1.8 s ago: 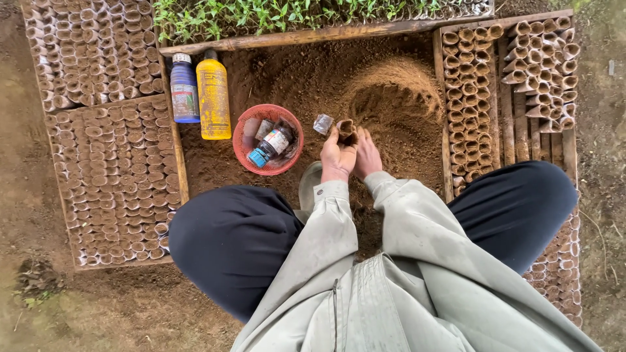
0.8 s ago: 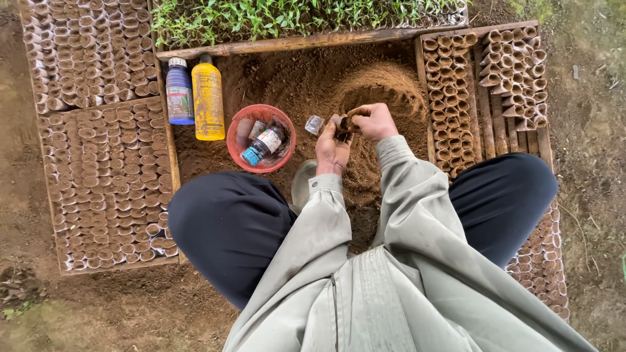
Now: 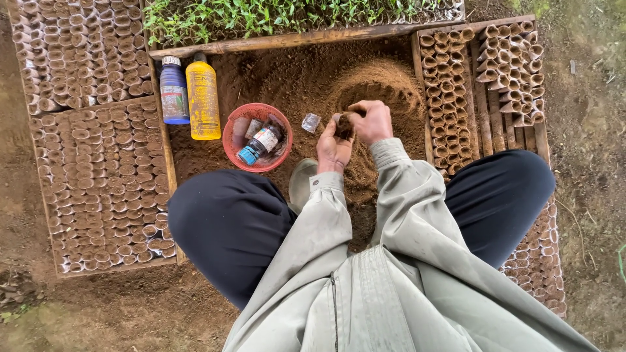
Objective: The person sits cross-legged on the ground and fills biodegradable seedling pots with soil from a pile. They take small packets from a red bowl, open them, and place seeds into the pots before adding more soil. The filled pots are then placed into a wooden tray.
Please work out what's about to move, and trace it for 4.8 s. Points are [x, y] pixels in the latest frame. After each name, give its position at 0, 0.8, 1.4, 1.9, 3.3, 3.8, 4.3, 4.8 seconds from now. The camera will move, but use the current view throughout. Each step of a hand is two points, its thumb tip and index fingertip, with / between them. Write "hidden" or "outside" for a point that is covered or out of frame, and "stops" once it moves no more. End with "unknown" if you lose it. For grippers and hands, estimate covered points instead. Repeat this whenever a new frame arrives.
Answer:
small soil-filled seedling pot: [344, 126] [341, 129] [341, 128] [347, 125] [367, 134] [421, 121] [462, 68] [457, 72]
left hand: [331, 118]/[335, 113] [328, 122]/[336, 119] [326, 123]/[336, 119] [332, 118]/[338, 114] [357, 125]/[363, 123] [406, 118]/[409, 119] [410, 95]/[413, 90] [409, 91]/[413, 87]
right hand: [350, 116]/[347, 109] [361, 113]/[365, 113] [349, 175]/[351, 171] [358, 117]/[357, 111] [372, 129]/[373, 121] [426, 117]/[423, 112] [475, 62]/[474, 57] [458, 66]/[459, 67]

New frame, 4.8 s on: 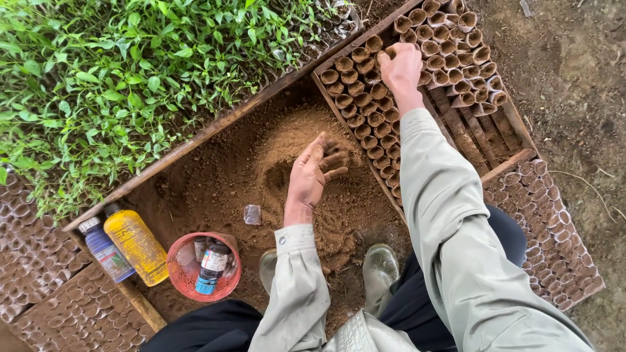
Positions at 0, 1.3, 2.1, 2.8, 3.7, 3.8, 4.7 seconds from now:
small soil-filled seedling pot: [389, 55] [382, 25] stops
small translucent plastic seedling pot: [252, 214] [252, 214] [254, 190] [273, 201] [273, 199] [277, 198] [278, 189]
left hand: [318, 147]/[324, 131] [250, 194]/[248, 192] [246, 184]/[253, 186] [263, 190]/[267, 195] [266, 191]/[262, 188] [268, 191]/[262, 189] [274, 193]/[275, 190]
right hand: [384, 57]/[386, 56] [258, 171]/[266, 172] [265, 186]/[267, 183] [283, 199]/[283, 192] [280, 190]/[280, 190] [281, 187]/[282, 189] [287, 173]/[286, 175]

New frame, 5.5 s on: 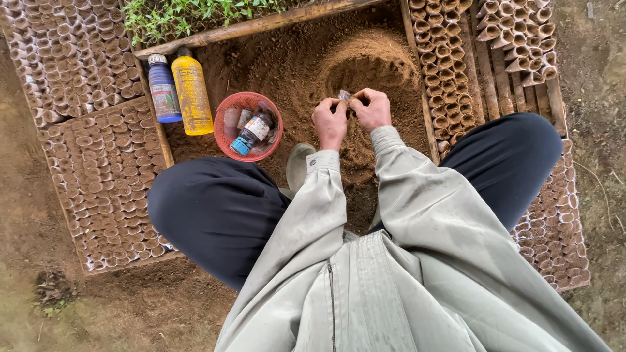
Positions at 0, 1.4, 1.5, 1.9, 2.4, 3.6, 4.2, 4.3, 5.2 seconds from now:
small translucent plastic seedling pot: [344, 99] [324, 106] [324, 107] [317, 106] [323, 107] [331, 116] [332, 117] [333, 117] [334, 113]
left hand: [343, 104]/[344, 104] [322, 107]/[323, 106] [322, 108]/[322, 107] [315, 107]/[317, 105] [319, 108]/[320, 105] [329, 115]/[332, 113] stops
right hand: [351, 101]/[351, 100] [352, 97]/[359, 85] [349, 95]/[358, 76] [327, 126]/[322, 111] [345, 126]/[346, 121] [337, 119]/[338, 116] [343, 108]/[342, 107] [340, 105]/[339, 104] [344, 108]/[344, 106]

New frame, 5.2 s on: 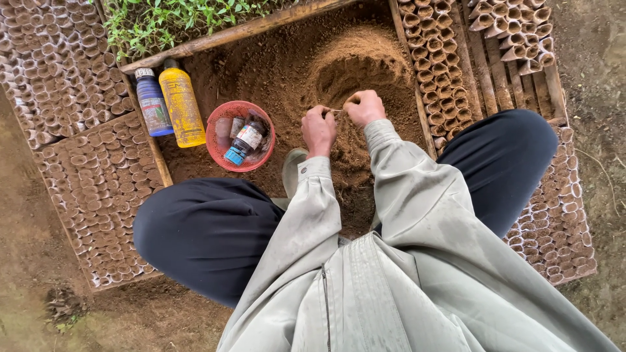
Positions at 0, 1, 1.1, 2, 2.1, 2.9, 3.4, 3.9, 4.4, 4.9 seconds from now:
small translucent plastic seedling pot: [334, 113] [334, 119] [334, 118] [304, 109] [305, 110] [316, 105] [317, 107] [319, 106] stops
left hand: [331, 114]/[334, 112] [325, 112]/[332, 113] [328, 112]/[330, 109] [291, 105]/[291, 99] [292, 107]/[292, 101] [301, 100]/[301, 93] [305, 101]/[304, 93] [307, 101]/[307, 94] [310, 103]/[310, 95] [314, 103]/[314, 96]
right hand: [344, 108]/[343, 106] [339, 112]/[342, 100] [337, 112]/[341, 103] [325, 115]/[328, 98] [321, 111]/[323, 89] [340, 107]/[343, 105] [326, 97]/[324, 93] [327, 98]/[326, 93] [326, 98]/[324, 93] [326, 120]/[323, 113]

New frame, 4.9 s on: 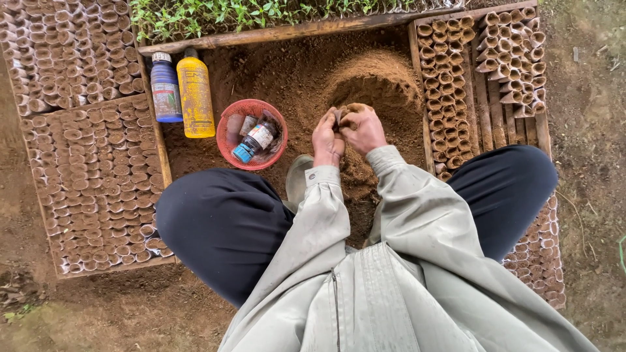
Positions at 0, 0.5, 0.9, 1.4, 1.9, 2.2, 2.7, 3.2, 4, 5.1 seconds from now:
small translucent plastic seedling pot: [340, 117] [327, 118] [329, 116] [336, 111] [336, 111] [339, 111] [340, 109] [340, 114] [342, 120] [333, 124]
left hand: [330, 114]/[330, 107] [314, 114]/[317, 107] [315, 110]/[321, 105] [322, 105]/[325, 100] [323, 104]/[326, 99] [326, 103]/[329, 97] [326, 103]/[330, 97] [326, 107]/[331, 101] [330, 113]/[336, 107] [317, 119]/[324, 113]
right hand: [342, 130]/[341, 123] [346, 154]/[355, 139] [345, 170]/[345, 164] [347, 108]/[352, 115] [355, 111]/[357, 107] [353, 104]/[353, 99] [356, 107]/[349, 99] [351, 115]/[345, 105] [342, 118]/[348, 111] [345, 160]/[346, 156]

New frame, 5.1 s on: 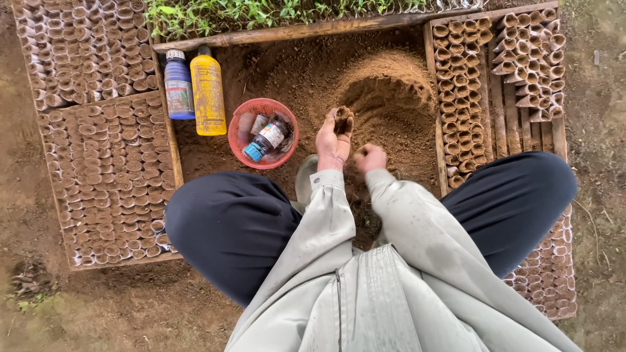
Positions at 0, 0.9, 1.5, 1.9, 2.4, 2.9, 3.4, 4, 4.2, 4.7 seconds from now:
small translucent plastic seedling pot: [343, 120] [350, 116] [353, 121] [362, 125] [379, 135] [449, 105] [486, 59] [484, 57] hidden hidden
left hand: [327, 114]/[334, 108] [335, 112]/[336, 104] [337, 112]/[345, 106] [347, 118]/[353, 113] [371, 124]/[375, 121] [416, 110]/[403, 107] [428, 95]/[425, 92] [419, 96]/[416, 94] [391, 102]/[392, 101] [341, 110]/[338, 112]
right hand: [354, 157]/[355, 152] [354, 115]/[347, 109] [355, 117]/[361, 108] [361, 123]/[365, 116] [381, 131]/[379, 124] [446, 102]/[444, 96] [493, 58]/[491, 54] [484, 55]/[482, 55] [493, 64]/[494, 62] [383, 115]/[379, 117]

